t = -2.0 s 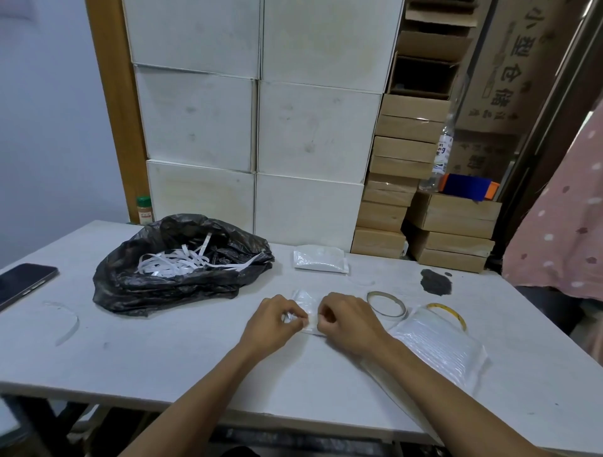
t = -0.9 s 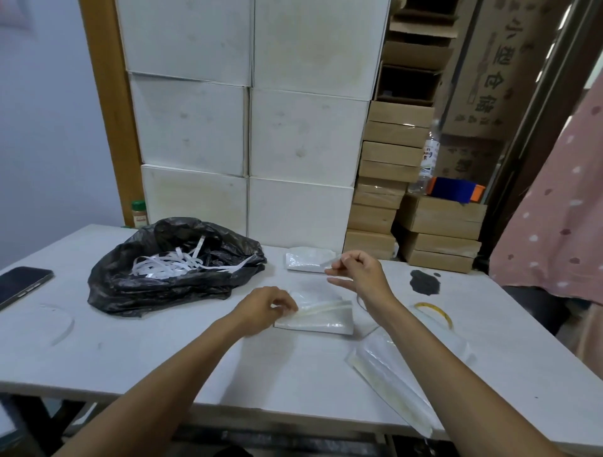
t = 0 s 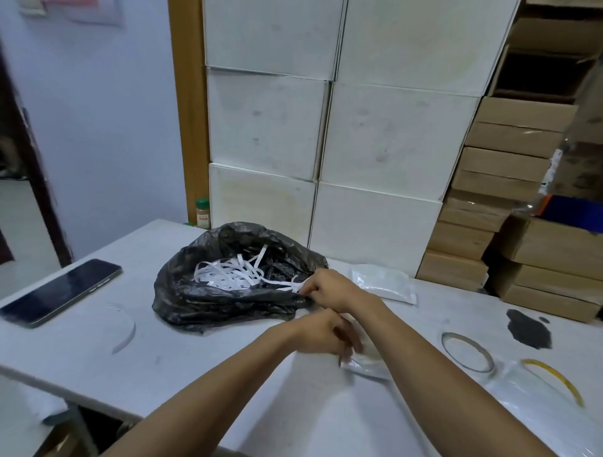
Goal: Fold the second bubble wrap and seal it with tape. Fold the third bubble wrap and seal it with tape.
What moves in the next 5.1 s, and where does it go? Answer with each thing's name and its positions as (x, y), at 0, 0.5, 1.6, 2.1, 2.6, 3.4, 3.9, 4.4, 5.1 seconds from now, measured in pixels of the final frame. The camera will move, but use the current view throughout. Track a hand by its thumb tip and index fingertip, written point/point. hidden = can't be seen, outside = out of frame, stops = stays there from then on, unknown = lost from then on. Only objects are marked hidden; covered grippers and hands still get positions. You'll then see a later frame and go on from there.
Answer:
white bubble wrap pouch: (367, 356) (383, 354) (391, 355) (389, 354) (391, 264) (389, 273) stops
white bubble wrap pouch: (537, 410) (537, 410) (537, 410) (537, 410) (537, 410) (537, 410) (536, 456) (441, 387) (369, 379)
white tape backing strip: (290, 285) (303, 282) stops
left hand: (336, 347)/(353, 347) (332, 349)/(357, 349) (390, 338)/(379, 318) (382, 342)/(370, 317) (374, 252)/(377, 244) (399, 291)/(408, 295) (503, 386)/(495, 378) (406, 335)/(406, 319) (316, 346)/(353, 350)
right hand: (315, 294)/(299, 298) (337, 285)/(323, 276) (404, 347)/(402, 325) (401, 346)/(407, 328) (404, 263)/(401, 254) (454, 299)/(450, 293) (590, 423)/outside (463, 346)/(470, 317) (425, 378)/(407, 355)

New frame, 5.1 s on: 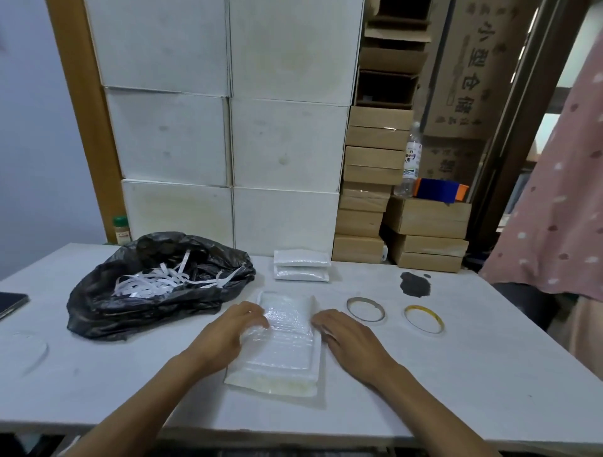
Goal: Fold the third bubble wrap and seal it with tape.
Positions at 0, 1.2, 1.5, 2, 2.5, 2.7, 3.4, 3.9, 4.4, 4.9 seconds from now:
white bubble wrap pouch: (280, 343) (291, 316) (294, 314) (300, 318) (301, 316) (302, 316) (300, 319) (295, 323) (294, 327) (287, 320)
thin grey tape roll: (366, 310) (366, 310) (366, 310) (361, 309) (363, 309) (359, 308) (329, 278) (290, 303) (287, 295) (288, 297)
left hand: (237, 329)/(268, 324) (268, 307)/(271, 304) (268, 318)/(282, 311) (286, 314)/(280, 311) (285, 311)/(281, 308) (286, 313)/(281, 308) (283, 313)/(285, 310) (279, 305)/(279, 309) (271, 303)/(270, 314) (271, 299)/(270, 311)
right hand: (328, 333)/(313, 319) (318, 308)/(314, 308) (329, 330)/(312, 315) (353, 316)/(350, 311) (363, 316)/(360, 318) (343, 312)/(350, 301) (322, 279)/(317, 279) (289, 296)/(283, 301) (293, 303)/(283, 300) (307, 317)/(296, 302)

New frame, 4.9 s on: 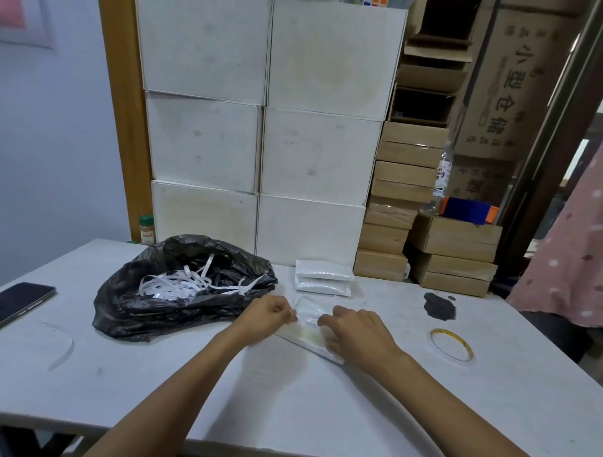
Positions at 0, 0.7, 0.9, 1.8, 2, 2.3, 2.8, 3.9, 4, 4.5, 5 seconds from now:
white bubble wrap pouch: (309, 335) (314, 328) (315, 326) (321, 329) (327, 333) (330, 330) (329, 327) (332, 327) stops
thin grey tape roll: (313, 311) (314, 315) (321, 319) (351, 337) (349, 337) (356, 334) (367, 331) (385, 322) (389, 323) (384, 329) (391, 335)
left hand: (294, 311)/(294, 324) (295, 326)/(290, 334) (294, 327)/(289, 335) (298, 328)/(299, 320) (313, 326)/(321, 324) (336, 331)/(319, 326) (335, 333)/(319, 327) (334, 333)/(316, 325) (336, 334)/(319, 328) (337, 332)/(319, 329) (335, 330)/(319, 330)
right hand: (331, 334)/(321, 317) (333, 339)/(314, 327) (330, 337)/(317, 332) (340, 338)/(346, 343) (339, 339)/(347, 344) (344, 340)/(347, 344) (344, 339)/(347, 340) (371, 330)/(366, 311) (374, 331)/(368, 311) (368, 331)/(373, 312) (338, 337)/(347, 317)

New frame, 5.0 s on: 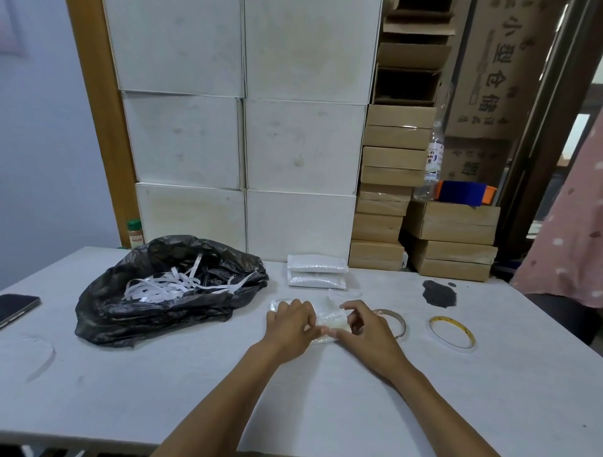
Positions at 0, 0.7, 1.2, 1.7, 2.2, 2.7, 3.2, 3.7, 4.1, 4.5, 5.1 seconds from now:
white bubble wrap pouch: (326, 318) (301, 322) (288, 325) (285, 325) (289, 328) (287, 327) (290, 326) (285, 327) (280, 327) (287, 329) (286, 329)
left hand: (327, 322)/(311, 323) (277, 322)/(295, 322) (287, 325)/(296, 318) (281, 322)/(294, 318) (287, 325)/(295, 320) (287, 325)/(296, 319) (291, 327)/(296, 319) (286, 327)/(295, 319) (280, 332)/(293, 320) (286, 327)/(295, 320) (284, 328)/(294, 319)
right hand: (329, 329)/(339, 308) (317, 332)/(313, 330) (299, 329)/(308, 335) (314, 344)/(305, 336) (315, 340)/(314, 340) (299, 333)/(306, 335) (298, 323)/(301, 322) (296, 341)/(303, 336) (304, 364)/(301, 345) (299, 332)/(301, 324) (310, 351)/(306, 344)

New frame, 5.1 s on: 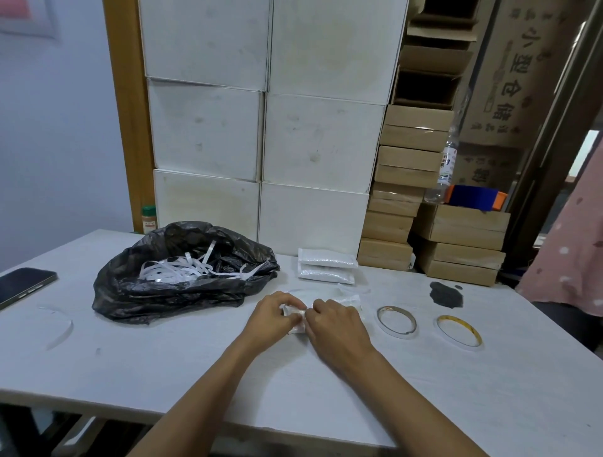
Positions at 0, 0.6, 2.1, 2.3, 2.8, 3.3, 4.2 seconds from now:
white bubble wrap pouch: (300, 318) (307, 314) (341, 305) (341, 304) (317, 312) (328, 314) (325, 316)
white tape backing strip: hidden (314, 318) (237, 272) (221, 282) (242, 277) stops
left hand: (298, 316)/(308, 309) (302, 318)/(312, 309) (300, 310)/(298, 302) (283, 316)/(281, 302) (295, 313)/(305, 309) (310, 322)/(311, 306) (307, 304)/(301, 292)
right hand: (322, 341)/(319, 333) (324, 318)/(327, 317) (249, 262)/(248, 261) (236, 281)/(240, 286) (283, 269)/(274, 267) (350, 323)/(346, 306) (345, 308)/(341, 296)

